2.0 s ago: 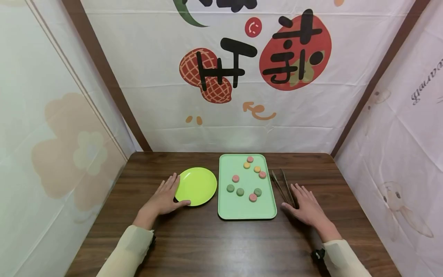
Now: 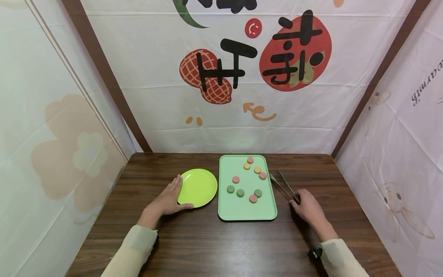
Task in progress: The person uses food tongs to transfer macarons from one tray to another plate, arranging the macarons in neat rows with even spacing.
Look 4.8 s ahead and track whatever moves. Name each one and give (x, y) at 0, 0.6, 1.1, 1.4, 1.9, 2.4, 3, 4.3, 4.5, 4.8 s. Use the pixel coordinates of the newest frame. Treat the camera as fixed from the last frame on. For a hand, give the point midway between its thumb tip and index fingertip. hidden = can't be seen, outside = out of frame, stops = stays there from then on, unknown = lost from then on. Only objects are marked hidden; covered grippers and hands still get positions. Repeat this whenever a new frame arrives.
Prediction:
metal food tongs: (286, 189) (288, 185) (289, 184) (289, 181) (285, 175) (278, 172) (272, 169) (265, 164) stops
right hand: (284, 199) (286, 193) (286, 191) (288, 187) (282, 180) (275, 177) (269, 173) (262, 169) stops

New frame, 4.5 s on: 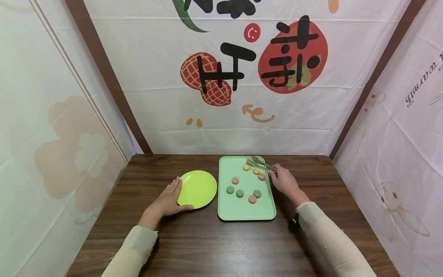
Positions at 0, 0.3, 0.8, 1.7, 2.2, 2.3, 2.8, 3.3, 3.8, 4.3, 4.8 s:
metal food tongs: (264, 165) (264, 165) (264, 165) (264, 165) (262, 166) (261, 166) (256, 167) (252, 169) (246, 171) (240, 173) (233, 175)
pink macaron: (249, 161) (249, 161) (250, 161) (250, 161) (247, 161) (246, 161) (241, 162) (237, 163) (230, 166) (224, 169) (217, 172)
right hand: (261, 170) (261, 169) (260, 169) (261, 169) (258, 170) (258, 171) (254, 172) (251, 174) (245, 175) (239, 178) (232, 181)

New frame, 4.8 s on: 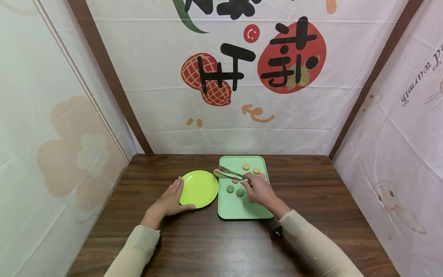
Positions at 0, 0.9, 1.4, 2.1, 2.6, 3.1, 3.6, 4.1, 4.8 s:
metal food tongs: (233, 175) (223, 178) (217, 179) (210, 179) (208, 179) (206, 180) (205, 180) (206, 180) (213, 177)
pink macaron: (217, 171) (207, 174) (201, 177) (196, 178) (193, 178) stops
right hand: (232, 180) (222, 182) (216, 184) (210, 184) (208, 183) (206, 183) (205, 183) (205, 182) (213, 181)

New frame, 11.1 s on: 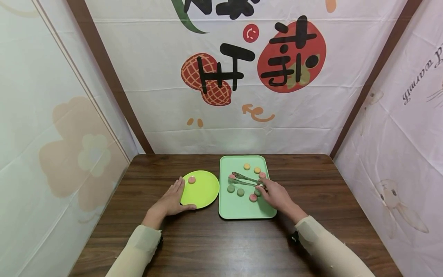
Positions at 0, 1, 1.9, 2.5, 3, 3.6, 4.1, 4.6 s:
metal food tongs: (247, 180) (241, 179) (233, 180) (227, 180) (223, 179) (219, 180) stops
pink macaron: (232, 177) (226, 176) (217, 177) (212, 177) (207, 177) (204, 178) stops
right hand: (247, 186) (242, 186) (233, 184) (227, 184) (224, 183) (220, 183) (217, 184) (216, 185)

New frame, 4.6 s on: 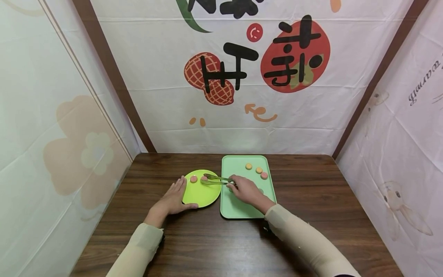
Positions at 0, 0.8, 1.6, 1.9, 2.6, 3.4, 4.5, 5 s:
metal food tongs: (219, 181) (218, 180) (217, 180) (217, 180) (223, 178) (232, 180) (246, 185) (247, 188)
right hand: (218, 184) (217, 184) (216, 184) (217, 184) (223, 183) (233, 184) (247, 191) (248, 194)

